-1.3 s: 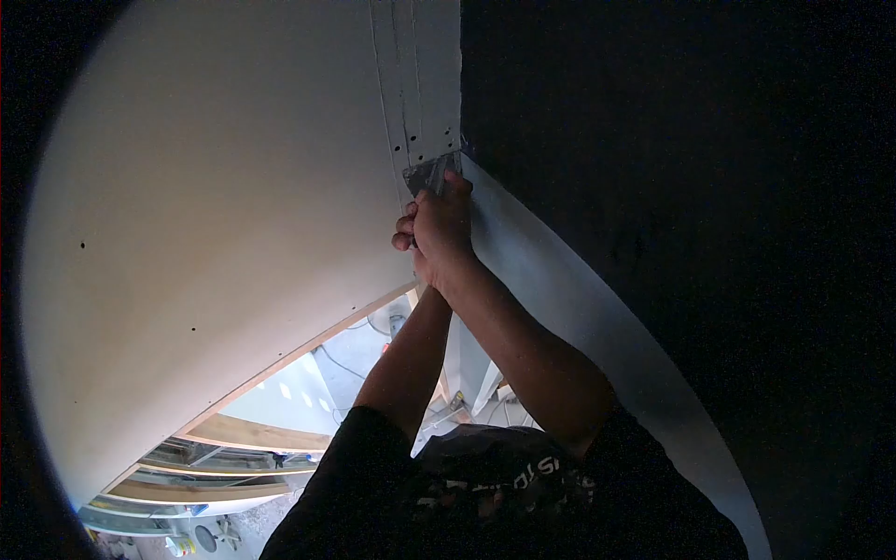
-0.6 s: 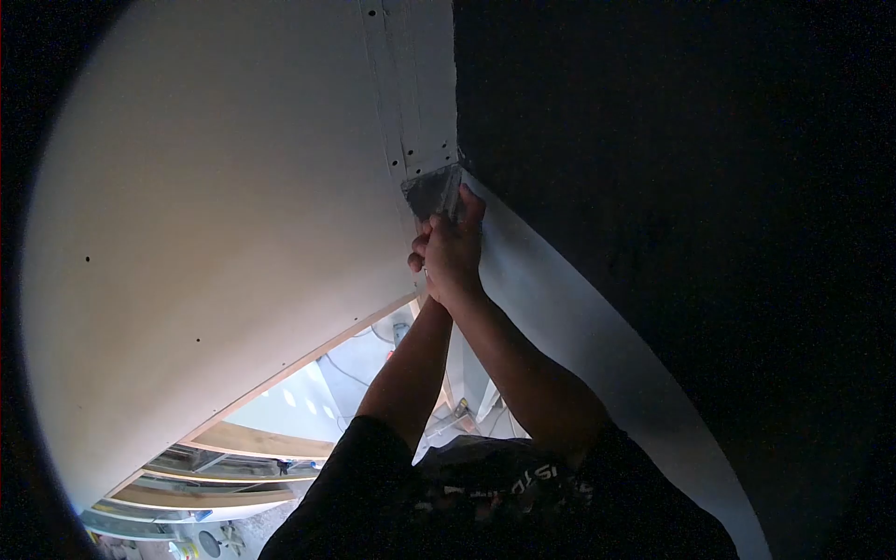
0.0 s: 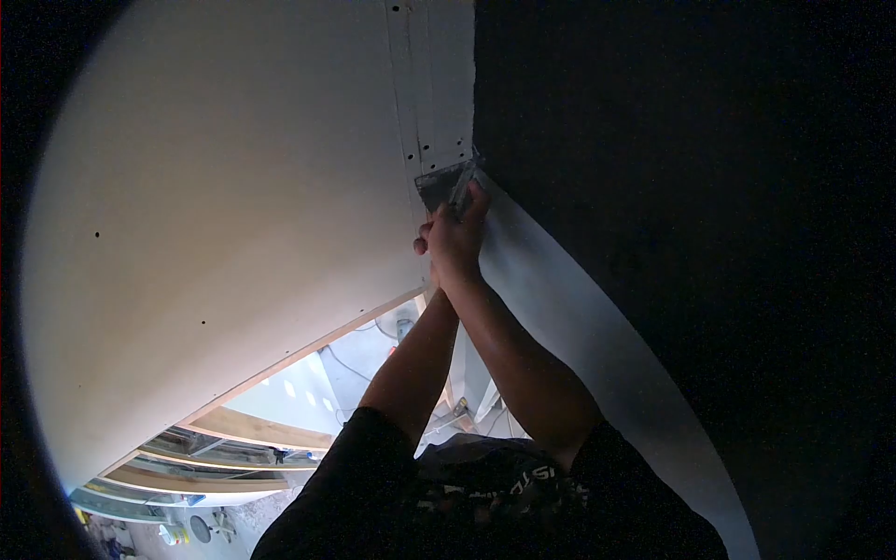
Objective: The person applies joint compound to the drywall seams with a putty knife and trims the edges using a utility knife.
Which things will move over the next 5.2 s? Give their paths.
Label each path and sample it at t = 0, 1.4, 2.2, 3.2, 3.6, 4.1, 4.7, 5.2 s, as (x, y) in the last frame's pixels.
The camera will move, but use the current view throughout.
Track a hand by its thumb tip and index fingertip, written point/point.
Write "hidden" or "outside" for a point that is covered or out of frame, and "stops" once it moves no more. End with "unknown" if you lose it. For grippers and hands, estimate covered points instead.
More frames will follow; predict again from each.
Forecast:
wide metal putty knife: (441, 195) (434, 229) (441, 180) (443, 174) (440, 170) (439, 170) (441, 168) (444, 164)
silver utility knife: (454, 200) (538, 319) (511, 327) (502, 247) (470, 178) (463, 174) stops
left hand: (474, 214)/(461, 206) (440, 237)/(448, 242) (447, 185)/(447, 194) (450, 180)/(450, 189) (466, 195)/(465, 175) (461, 192)/(458, 169) stops
right hand: (439, 207)/(461, 188) (530, 340)/(547, 286) (505, 350)/(513, 297) (490, 274)/(504, 223) (456, 186)/(474, 159) (449, 184)/(473, 154) (453, 181)/(475, 156) (451, 174)/(473, 149)

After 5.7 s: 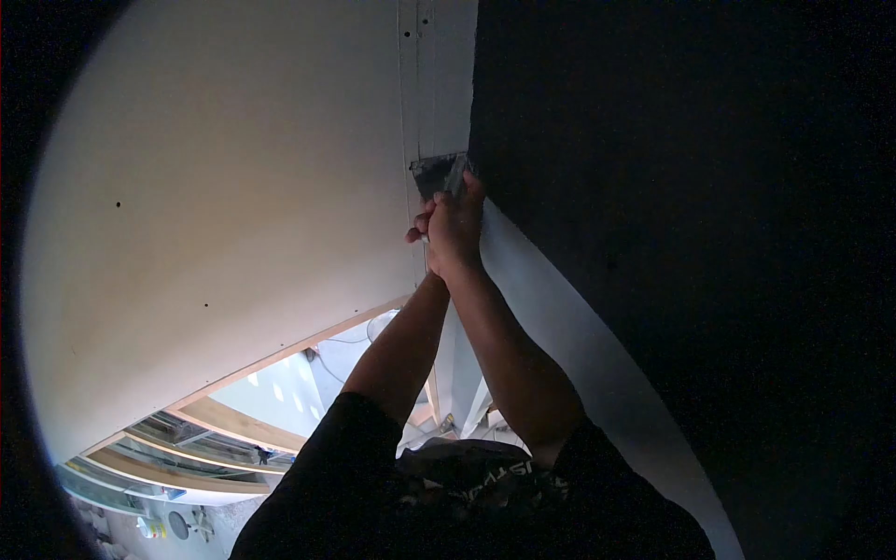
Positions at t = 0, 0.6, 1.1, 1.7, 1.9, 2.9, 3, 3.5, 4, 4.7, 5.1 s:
wide metal putty knife: (438, 181) (442, 178) (442, 173) (438, 220) (419, 370) (398, 349) (405, 309) (413, 216) stops
silver utility knife: (449, 188) (451, 181) (450, 174) (498, 312) (506, 397) (470, 422) (474, 420) (477, 417) (469, 414) (471, 409) (467, 394)
left hand: (451, 207)/(445, 196) (457, 205)/(451, 198) (457, 206)/(452, 202) (447, 235)/(448, 235) (417, 383)/(411, 377) (393, 364)/(383, 371) (397, 317)/(385, 326) (401, 226)/(388, 228) (400, 218)/(384, 225) stops
right hand: (434, 195)/(459, 175) (437, 186)/(459, 168) (431, 184)/(454, 163) (495, 339)/(504, 289) (509, 415)/(500, 403) (465, 419)/(468, 427) (468, 415)/(472, 428) (474, 411)/(476, 425) (472, 409)/(473, 423) (468, 403)/(467, 416) (464, 389)/(463, 402)

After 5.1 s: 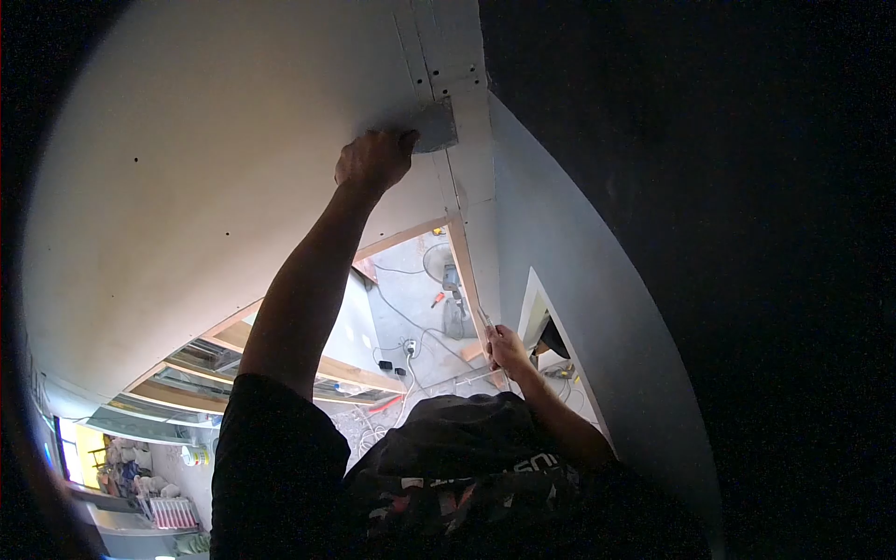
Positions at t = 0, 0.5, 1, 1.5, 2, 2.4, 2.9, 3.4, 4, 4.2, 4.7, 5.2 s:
silver utility knife: (490, 330) (487, 184) (482, 175) (479, 179) (471, 138) (467, 133) (469, 132) (476, 129) (470, 131) (466, 129) (471, 157) (483, 145)
right hand: (487, 325)/(486, 338) (487, 189)/(483, 202) (479, 190)/(477, 194) (474, 191)/(472, 195) (474, 147)/(470, 158) (471, 138)/(469, 148) (468, 139)/(466, 147) (476, 141)/(472, 151) (469, 140)/(466, 149) (470, 139)/(467, 148) (470, 165)/(471, 171) (482, 158)/(481, 165)

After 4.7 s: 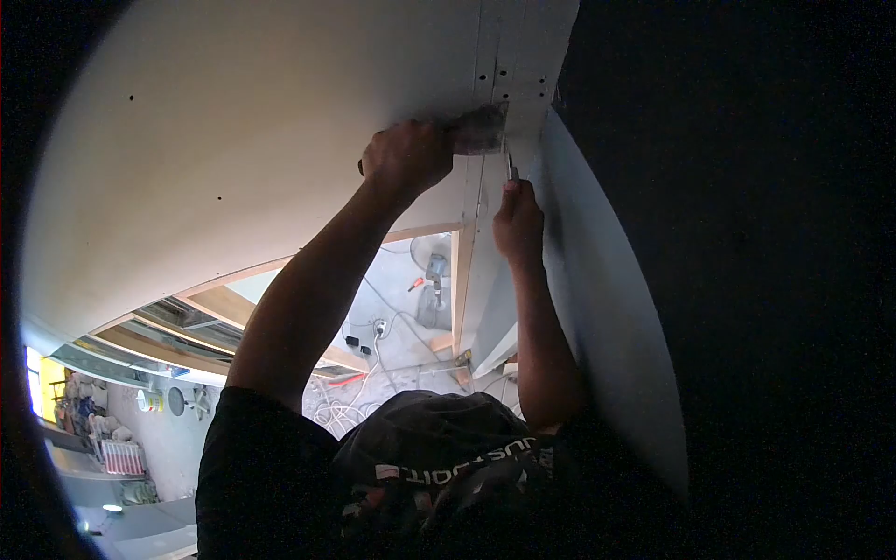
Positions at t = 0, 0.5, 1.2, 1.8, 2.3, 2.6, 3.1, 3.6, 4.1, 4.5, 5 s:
wide metal putty knife: (469, 133) (473, 131) (473, 131) (466, 182) (458, 197) (474, 176) stops
silver utility knife: (512, 172) (530, 165) (521, 145) (497, 285) (490, 293) (495, 287) (509, 236) (509, 185) stops
left hand: (447, 136)/(432, 142) (458, 135)/(453, 135) (456, 136)/(444, 137) (453, 187)/(436, 187) (452, 199)/(437, 203) (459, 185)/(447, 184) (459, 182)/(450, 179) stops
right hand: (511, 182)/(507, 186) (527, 179)/(521, 185) (523, 157)/(516, 163) (499, 290)/(498, 299) (492, 295)/(491, 303) (494, 291)/(495, 296) (506, 245)/(502, 246) (511, 196)/(505, 198) stops

